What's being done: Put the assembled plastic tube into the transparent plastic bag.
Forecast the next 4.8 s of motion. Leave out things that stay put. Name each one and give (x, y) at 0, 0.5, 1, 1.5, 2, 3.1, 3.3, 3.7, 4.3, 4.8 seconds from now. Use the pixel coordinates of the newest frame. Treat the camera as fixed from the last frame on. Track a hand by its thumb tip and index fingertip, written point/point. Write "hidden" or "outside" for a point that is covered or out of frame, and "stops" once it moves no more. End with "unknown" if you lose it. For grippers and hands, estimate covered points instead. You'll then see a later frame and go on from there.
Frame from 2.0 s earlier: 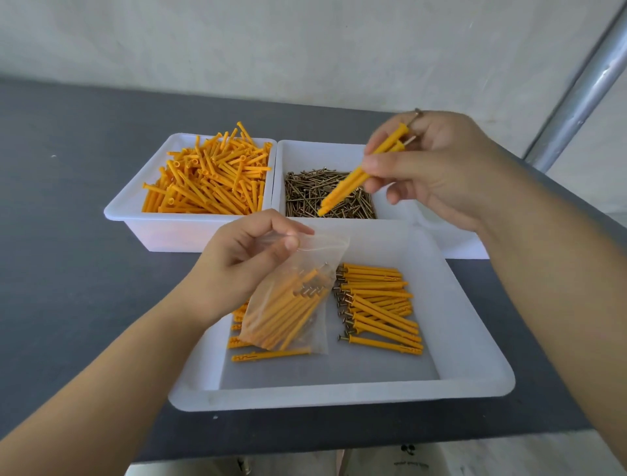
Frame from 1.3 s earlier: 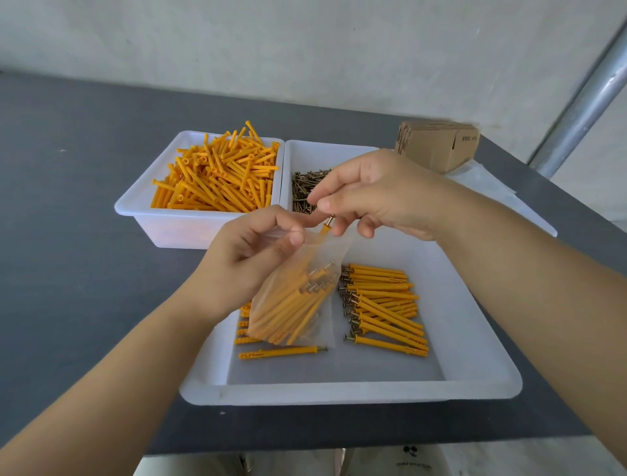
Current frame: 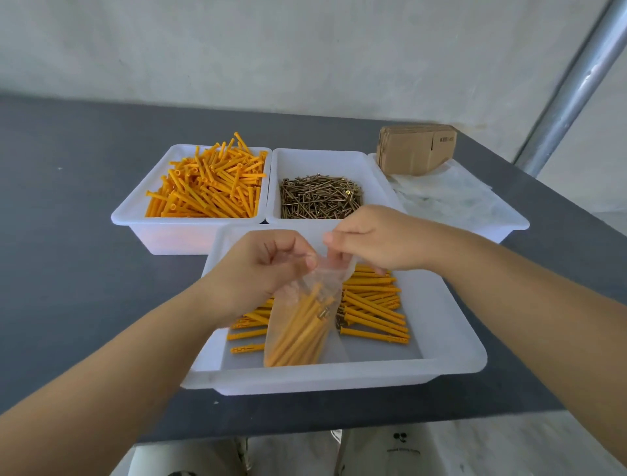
transparent zip bag: (307, 314) (296, 321) (293, 316) (294, 316) (294, 316) (293, 312) (291, 310) (289, 304) (281, 301) (284, 301)
bunch of yellow tubes with screws: (374, 312) (374, 312) (374, 312) (369, 307) (369, 269) hidden hidden hidden hidden hidden
left hand: (313, 262)/(315, 269) (304, 265)/(312, 271) (298, 261)/(305, 267) (300, 262)/(309, 267) (300, 262)/(307, 268) (299, 257)/(303, 266) (294, 251)/(302, 255) (295, 267)/(281, 230) (289, 262)/(271, 225) (290, 253)/(277, 228)
right hand: (322, 232)/(332, 263) (328, 293)/(332, 302) (349, 312)/(350, 298) (357, 301)/(355, 300) (357, 271)/(363, 264) (331, 225)/(309, 224) (330, 258)/(321, 242) (315, 267)/(308, 270) (318, 256)/(313, 260) (320, 254)/(317, 256)

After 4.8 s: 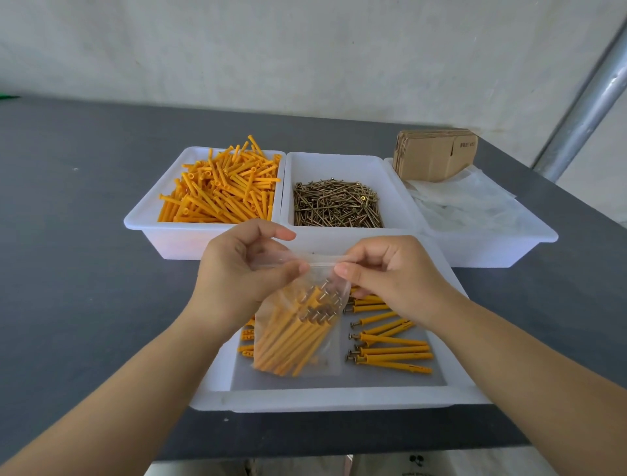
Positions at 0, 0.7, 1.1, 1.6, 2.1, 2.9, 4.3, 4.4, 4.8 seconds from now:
transparent zip bag: (300, 316) (306, 320) (307, 322) (305, 325) (306, 327) (305, 323) (343, 185) (335, 200) (341, 205)
left hand: (308, 265)/(293, 238) (329, 258)/(330, 261) (332, 257)/(333, 260) (317, 265)/(315, 267) (312, 268)/(312, 273) (293, 266)/(279, 267) (305, 225)/(304, 219) (305, 230)/(305, 225) (312, 238)/(315, 232)
right hand: (338, 265)/(334, 268) (340, 267)/(342, 270) (341, 269)/(343, 271) (336, 274)/(337, 277) (333, 277)/(334, 282) (339, 278)/(339, 282) (349, 190)/(348, 189) (343, 208)/(339, 209) (405, 171)/(402, 161)

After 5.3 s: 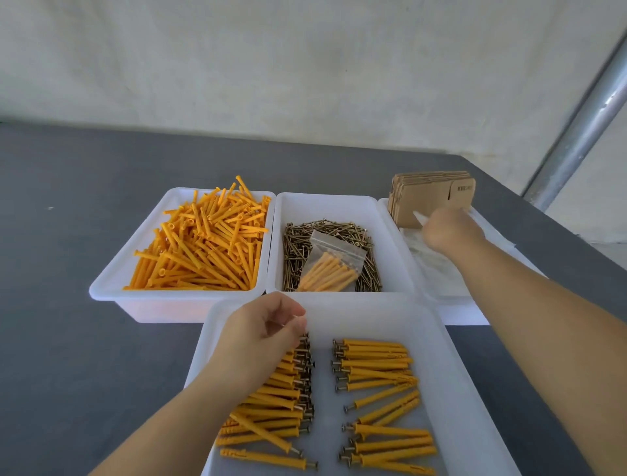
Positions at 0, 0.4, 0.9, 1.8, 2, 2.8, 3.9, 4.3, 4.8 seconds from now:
transparent zip bag: (423, 224) (379, 244) (324, 352) (320, 371) (315, 440) (304, 443) (331, 437) (312, 437) (277, 436)
bunch of yellow tubes with screws: hidden hidden (396, 475) (396, 475) (396, 475) (396, 475) (413, 342) (316, 392) outside
left hand: (301, 317)/(304, 316) (318, 321)/(310, 320) (327, 341)/(315, 347) (311, 348)/(309, 371) (311, 348)/(324, 307) (297, 375)/(313, 376) (293, 370)/(315, 373) (291, 362)/(303, 369) (284, 359)/(290, 360)
right hand: (427, 224)/(433, 226) (370, 229)/(370, 234) (295, 323)/(303, 331) (305, 358)/(302, 359) (332, 404)/(313, 418) (372, 386)/(368, 377) (413, 320)/(404, 317) (322, 347)/(313, 339) (378, 423)/(376, 415)

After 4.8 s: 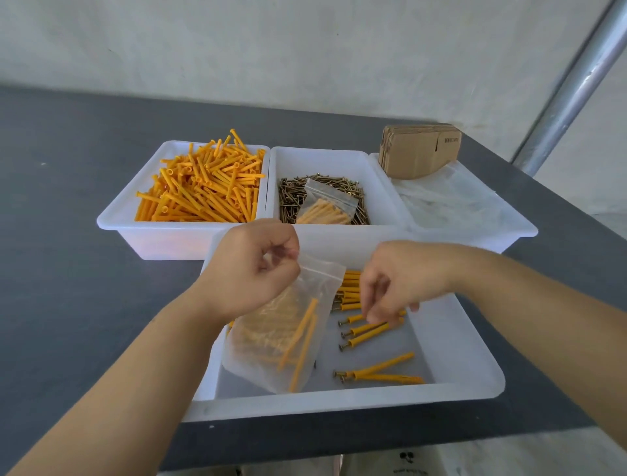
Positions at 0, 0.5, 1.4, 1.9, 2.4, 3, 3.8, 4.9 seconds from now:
bunch of yellow tubes with screws: (381, 371) (381, 357) (297, 342) hidden hidden hidden hidden hidden
bunch of yellow tubes with screws: (372, 330) (372, 330) (372, 330) (366, 339) (381, 274) (298, 319) hidden hidden
bunch of yellow tubes with screws: hidden hidden (371, 310) (371, 310) (371, 310) (371, 310) (355, 315) (287, 293)
left hand: (286, 262)/(291, 264) (289, 268)/(294, 270) (286, 257)/(300, 263) (290, 265)/(303, 271) (291, 268)/(305, 273) (288, 261)/(304, 268) (291, 257)/(301, 266) (286, 252)/(298, 263)
right hand: (369, 320)/(366, 316) (373, 357)/(366, 346) (313, 240)/(315, 261) (373, 339)/(363, 330) (379, 283)/(370, 274) (315, 267)/(305, 273) (366, 311)/(360, 305) (311, 265)/(290, 266)

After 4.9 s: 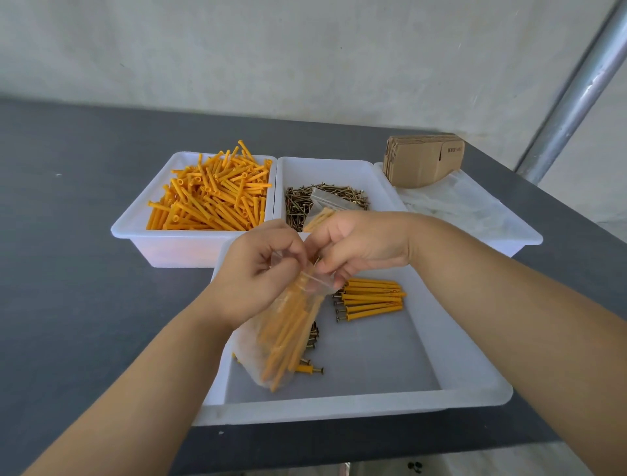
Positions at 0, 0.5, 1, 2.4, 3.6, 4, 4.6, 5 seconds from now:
bunch of yellow tubes with screws: (371, 285) (354, 284) (352, 291) hidden hidden hidden hidden hidden
bunch of yellow tubes with screws: hidden hidden hidden (356, 293) (308, 266) hidden hidden hidden
bunch of yellow tubes with screws: hidden hidden hidden hidden (371, 304) (371, 304) (354, 309) (371, 263)
right hand: (319, 273)/(298, 273) (359, 282)/(348, 275) (359, 289)/(355, 284) (367, 288)/(359, 287) (309, 266)/(297, 259) (356, 266)/(339, 268) (370, 303)/(369, 304) (364, 262)/(365, 252)

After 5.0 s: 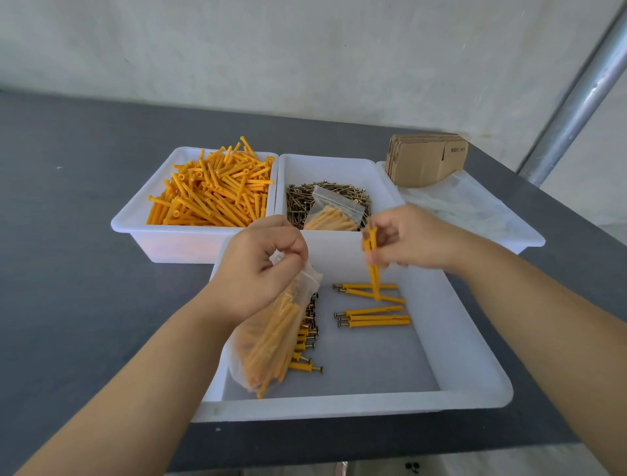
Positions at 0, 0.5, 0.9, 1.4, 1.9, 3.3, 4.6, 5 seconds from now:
bunch of yellow tubes with screws: (372, 261) (292, 292) hidden hidden hidden hidden hidden hidden
bunch of yellow tubes with screws: (373, 314) (373, 314) (373, 314) (361, 318) (330, 232) hidden hidden hidden
bunch of yellow tubes with screws: (367, 292) (367, 292) (367, 292) (367, 292) (367, 292) (355, 302) hidden hidden
right hand: (365, 261)/(366, 251) (298, 275)/(288, 278) (317, 254)/(297, 246) (363, 321)/(357, 313) (344, 223)/(342, 219) (365, 304)/(367, 299) (330, 243)/(304, 255) (316, 282)/(299, 291)

